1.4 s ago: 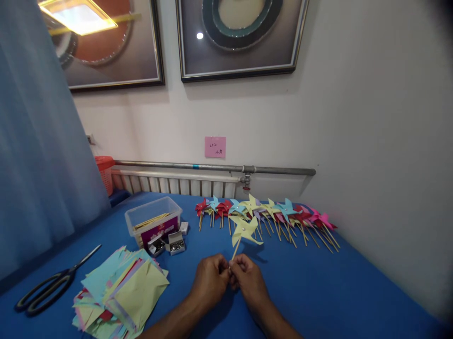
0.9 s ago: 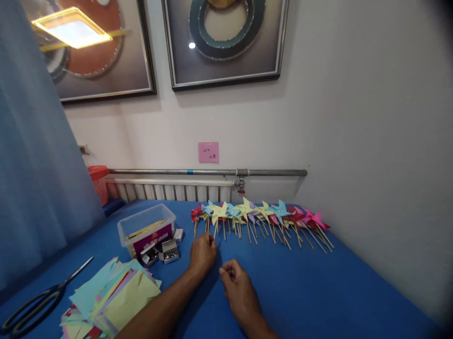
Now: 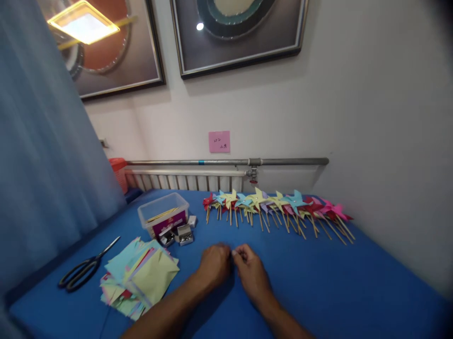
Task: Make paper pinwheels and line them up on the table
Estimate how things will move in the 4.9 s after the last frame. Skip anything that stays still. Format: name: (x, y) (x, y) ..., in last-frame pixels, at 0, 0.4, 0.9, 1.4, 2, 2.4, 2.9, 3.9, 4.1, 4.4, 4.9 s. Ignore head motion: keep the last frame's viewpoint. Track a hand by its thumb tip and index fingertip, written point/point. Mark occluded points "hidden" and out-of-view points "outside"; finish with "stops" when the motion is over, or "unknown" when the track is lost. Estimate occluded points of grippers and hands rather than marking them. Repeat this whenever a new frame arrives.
yellow pinwheel paper sheet: (155, 275) (155, 275) (160, 276) (153, 247) (235, 246) (234, 249) (235, 254) stops
left hand: (228, 257)/(229, 260) (172, 299)/(176, 303) (146, 270)/(147, 263) (144, 252)/(146, 255) (230, 240)/(224, 246) (230, 242)/(226, 246) (230, 244)/(225, 246) (225, 254)/(233, 256) (228, 256)/(235, 254) (234, 250)/(230, 254) (234, 246)/(228, 253)
right hand: (232, 249)/(233, 257) (229, 251)/(231, 259) (229, 252)/(230, 259) (228, 252)/(230, 260) (245, 237)/(233, 238) (236, 240)/(231, 240) (235, 244)/(229, 243) (234, 247)/(233, 245) stops

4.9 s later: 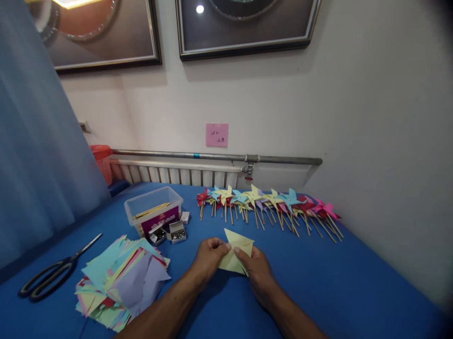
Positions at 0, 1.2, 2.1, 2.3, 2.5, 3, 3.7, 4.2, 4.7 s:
yellow pinwheel paper sheet: (236, 252) (234, 255) (235, 260) (234, 260) (233, 261) (232, 266) (231, 261) stops
left hand: (233, 244)/(225, 252) (230, 249)/(224, 253) (230, 256)/(227, 257) (230, 257)/(227, 258) (228, 255)/(225, 254) (228, 257)/(228, 256) (230, 256)/(226, 256) (235, 254)/(226, 256) (234, 247)/(228, 255)
right hand: (235, 244)/(231, 242) (236, 244)/(234, 242) (239, 244)/(240, 243) (237, 247)/(238, 248) (240, 242)/(235, 248) (237, 247)/(233, 255) (234, 252)/(234, 249) stops

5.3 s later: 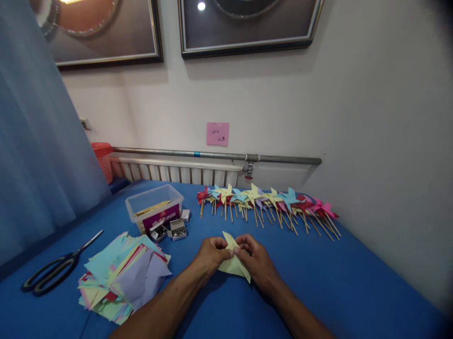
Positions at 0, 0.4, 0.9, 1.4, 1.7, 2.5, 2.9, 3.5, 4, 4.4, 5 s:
yellow pinwheel paper sheet: (234, 258) (227, 247) (224, 249) (226, 252) (229, 252) (229, 255) (221, 242) (226, 242) (227, 244) (229, 248) (229, 249)
left hand: (236, 251)/(228, 251) (224, 242)/(220, 241) (223, 246)/(219, 244) (228, 250)/(222, 248) (233, 248)/(225, 248) (232, 250)/(228, 248) (222, 237)/(217, 237) (228, 240)/(223, 240) (232, 244)/(230, 240) (233, 248)/(230, 245) (231, 249)/(230, 246)
right hand: (235, 248)/(233, 245) (241, 242)/(240, 228) (233, 250)/(229, 253) (230, 248)/(233, 254) (231, 246)/(235, 237) (231, 248)/(232, 235) (230, 261)/(226, 240) (231, 244)/(229, 251) (229, 243)/(234, 244) (227, 247)/(227, 240) (226, 250)/(227, 243)

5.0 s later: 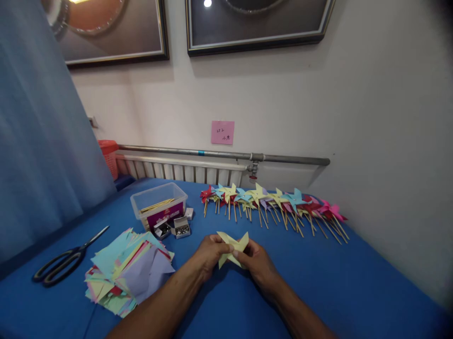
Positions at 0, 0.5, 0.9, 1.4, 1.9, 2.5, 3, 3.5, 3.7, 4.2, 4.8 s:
yellow pinwheel paper sheet: (233, 249) (234, 250) (236, 247) (238, 248) (238, 248) (237, 248) (238, 249) (238, 249) (237, 248) (239, 247) (242, 246)
left hand: (235, 249)/(234, 246) (236, 248)/(232, 247) (217, 231)/(217, 234) (183, 228)/(181, 228) (180, 228)/(181, 231) (182, 226)/(182, 228) (183, 220)/(182, 224) (184, 221)/(183, 224) (202, 229)/(201, 232) (209, 244)/(213, 247) (235, 248)/(240, 252)
right hand: (231, 249)/(231, 243) (233, 247)/(235, 245) (237, 244)/(238, 243) (239, 244)/(238, 242) (238, 247)/(237, 244) (239, 245)/(238, 243) (239, 245)/(238, 244) (239, 246)/(238, 244) (238, 246)/(238, 243) (240, 244)/(240, 242) (240, 242)/(239, 240)

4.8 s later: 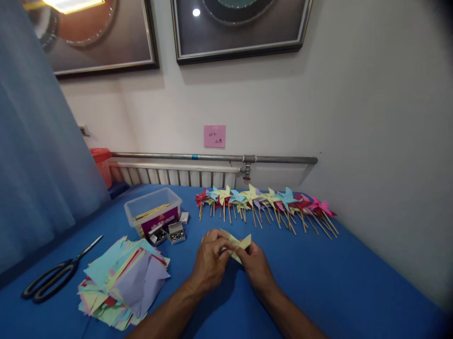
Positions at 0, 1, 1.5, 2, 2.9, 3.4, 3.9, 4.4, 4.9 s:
wooden stick: hidden hidden hidden hidden hidden hidden hidden (214, 224) (224, 245)
left hand: (228, 249)/(233, 252) (227, 247)/(230, 249) (227, 247)/(229, 250) (226, 247)/(228, 248) (226, 248)/(223, 245) (171, 195)/(173, 195) unknown

